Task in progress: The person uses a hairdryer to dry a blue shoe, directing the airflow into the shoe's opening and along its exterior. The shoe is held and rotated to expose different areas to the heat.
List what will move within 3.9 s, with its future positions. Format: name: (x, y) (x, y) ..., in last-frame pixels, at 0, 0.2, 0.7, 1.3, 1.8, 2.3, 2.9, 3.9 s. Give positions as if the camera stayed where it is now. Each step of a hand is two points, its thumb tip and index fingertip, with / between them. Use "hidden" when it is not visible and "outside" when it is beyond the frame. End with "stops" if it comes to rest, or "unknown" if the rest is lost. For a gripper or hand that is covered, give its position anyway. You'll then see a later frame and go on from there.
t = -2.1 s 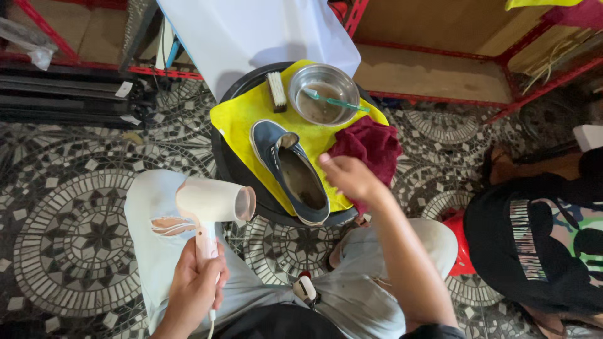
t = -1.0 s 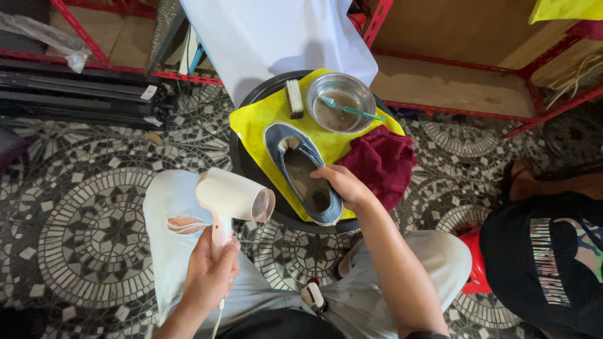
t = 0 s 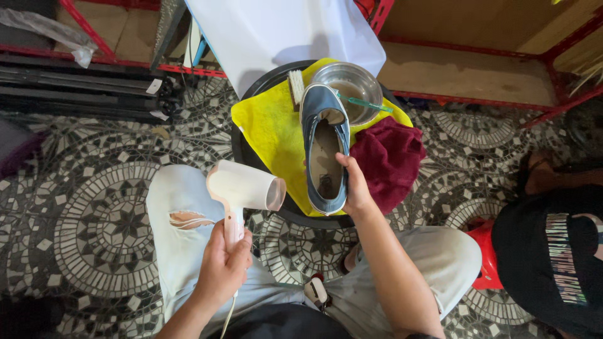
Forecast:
white and pink hairdryer: (239, 191) (237, 190) (240, 191) (242, 188) (240, 183) (247, 187) (257, 208) (275, 210)
blue canvas shoe: (325, 149) (327, 147) (330, 144) (319, 158) (326, 165) (320, 176) (313, 184) (314, 188)
left hand: (249, 236)/(246, 235) (248, 236)/(245, 231) (249, 232)/(244, 235) (239, 226)/(242, 228) (231, 221)/(230, 213) (237, 228)/(227, 212) (250, 243)/(244, 227) (262, 239)/(252, 213)
right hand: (338, 156)/(313, 156) (355, 146)/(314, 149) (352, 148)/(325, 142) (338, 164)/(310, 166) (350, 166)/(325, 157) (350, 168)/(325, 178) (340, 171)/(315, 178) (340, 164)/(302, 172)

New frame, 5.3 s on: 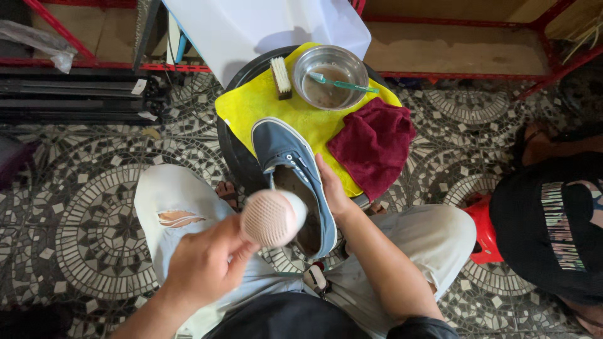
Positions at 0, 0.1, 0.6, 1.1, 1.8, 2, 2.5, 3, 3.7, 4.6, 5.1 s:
white and pink hairdryer: (271, 218) (259, 202) (274, 216) (282, 231) (272, 214) (277, 214) (262, 194) (269, 206) (266, 197) (281, 190) (282, 189)
left hand: (254, 244)/(249, 227) (246, 231)/(235, 212) (258, 242)/(252, 230) (263, 254)/(255, 239) (256, 241)/(251, 229) (261, 241)/(256, 224) (248, 225)/(241, 210) (255, 237)/(248, 224) (250, 229)/(244, 212) (267, 222)/(265, 211) (268, 223)/(272, 210)
right hand: (316, 156)/(283, 166) (316, 155)/(281, 166) (319, 154)/(285, 165) (317, 154)/(283, 165) (315, 155)/(281, 167) (315, 156)/(281, 168) (313, 157)/(279, 168) (313, 158)/(279, 169) (310, 148)/(295, 171) (323, 178)/(330, 186) (324, 178)/(328, 183)

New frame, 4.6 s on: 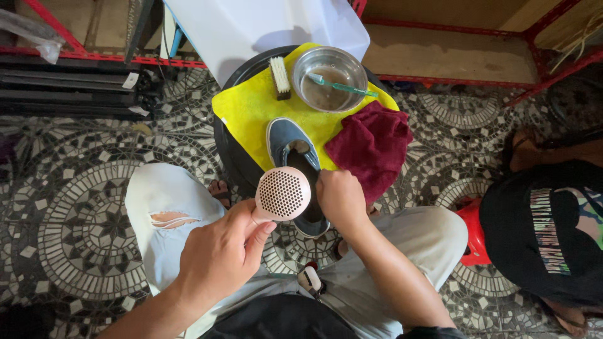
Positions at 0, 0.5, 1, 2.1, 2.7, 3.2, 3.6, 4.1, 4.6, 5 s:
white and pink hairdryer: (283, 194) (284, 193) (280, 192) (278, 198) (278, 224) (293, 261) (291, 260) (295, 258) (281, 229) (284, 232)
blue canvas shoe: (298, 175) (298, 176) (306, 180) (313, 160) (294, 183) (288, 188) (285, 192) (278, 199) stops
left hand: (268, 227)/(266, 215) (270, 227)/(274, 214) (266, 225)/(260, 215) (264, 230)/(262, 216) (258, 250)/(250, 230) (274, 278)/(265, 258) (271, 278)/(258, 263) (276, 277)/(264, 260) (263, 256)/(256, 231) (267, 257)/(260, 239)
right hand: (322, 181)/(329, 189) (322, 181)/(326, 186) (308, 175)/(312, 183) (342, 155)/(312, 156) (323, 177)/(292, 181) (318, 181)/(290, 184) (315, 184)/(286, 191) (308, 186)/(279, 194) stops

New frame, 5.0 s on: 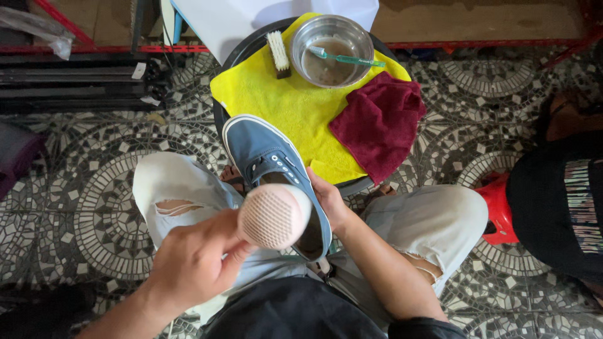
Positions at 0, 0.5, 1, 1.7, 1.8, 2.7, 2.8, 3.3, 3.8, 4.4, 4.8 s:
white and pink hairdryer: (273, 217) (277, 221) (297, 243) (294, 223) (302, 234) (277, 202) (276, 203) (285, 223) (278, 208) (293, 228) (294, 228)
left hand: (254, 242)/(249, 224) (256, 246)/(248, 223) (275, 261)/(267, 237) (270, 248)/(260, 221) (278, 253)/(267, 228) (260, 234)/(261, 223) (260, 236)/(257, 227) (265, 249)/(262, 246) (260, 240)/(252, 235) (269, 253)/(263, 239) (271, 255)/(265, 239)

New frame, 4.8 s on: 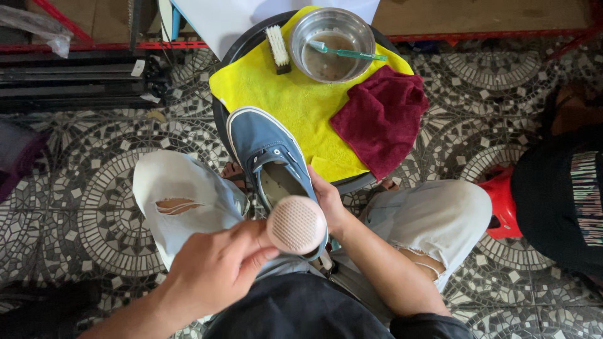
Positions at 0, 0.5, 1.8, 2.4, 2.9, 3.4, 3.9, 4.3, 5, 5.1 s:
white and pink hairdryer: (296, 225) (294, 222) (294, 229) (272, 212) (227, 175) (215, 176) (221, 178) (210, 182) (182, 165) (186, 168)
blue canvas shoe: (278, 179) (278, 179) (274, 177) (286, 172) (310, 157) (334, 160) (341, 157) (343, 151) stops
left hand: (273, 253)/(267, 236) (272, 249)/(263, 230) (255, 238)/(265, 219) (252, 239)/(251, 212) (213, 211)/(210, 204) (205, 214)/(221, 216) (210, 213)/(223, 220) (196, 216)/(213, 219) (177, 198)/(188, 208) (179, 202)/(193, 212)
right hand: (308, 168)/(280, 179) (308, 167)/(279, 176) (306, 173)/(274, 181) (318, 164)/(281, 167) (326, 168)/(309, 153) (304, 184)/(312, 164) (309, 181)/(326, 164) (326, 175)/(352, 153) (359, 165)/(355, 142) (358, 163)/(357, 140)

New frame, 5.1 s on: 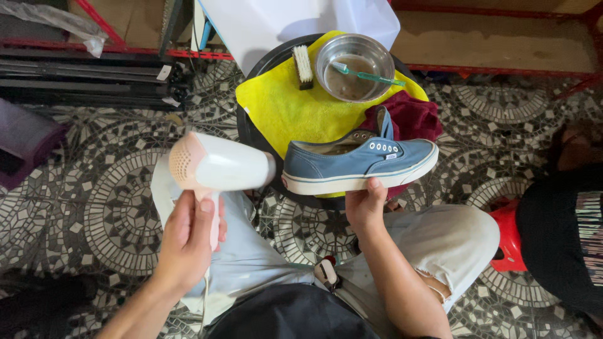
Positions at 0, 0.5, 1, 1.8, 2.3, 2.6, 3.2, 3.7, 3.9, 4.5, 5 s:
white and pink hairdryer: (216, 168) (224, 173) (220, 177) (216, 163) (222, 171) (223, 170) (219, 172) (221, 179) (216, 165) (207, 164) (206, 164)
left hand: (206, 198)/(216, 210) (208, 202)/(221, 209) (198, 211)/(213, 218) (205, 188)/(216, 199) (205, 200)/(221, 209) (208, 196)/(219, 208) (204, 200)/(219, 208) (201, 208)/(225, 210) (207, 192)/(218, 202) (202, 191)/(211, 206) (197, 193)/(211, 198)
right hand: (373, 179)/(373, 157) (375, 178)/(372, 154) (373, 179)/(366, 155) (373, 178)/(366, 154) (372, 178)/(367, 153) (373, 178)/(368, 153) (368, 178)/(363, 155) (366, 178)/(359, 155) (368, 177)/(362, 153) (363, 178)/(358, 157) (360, 179)/(361, 158)

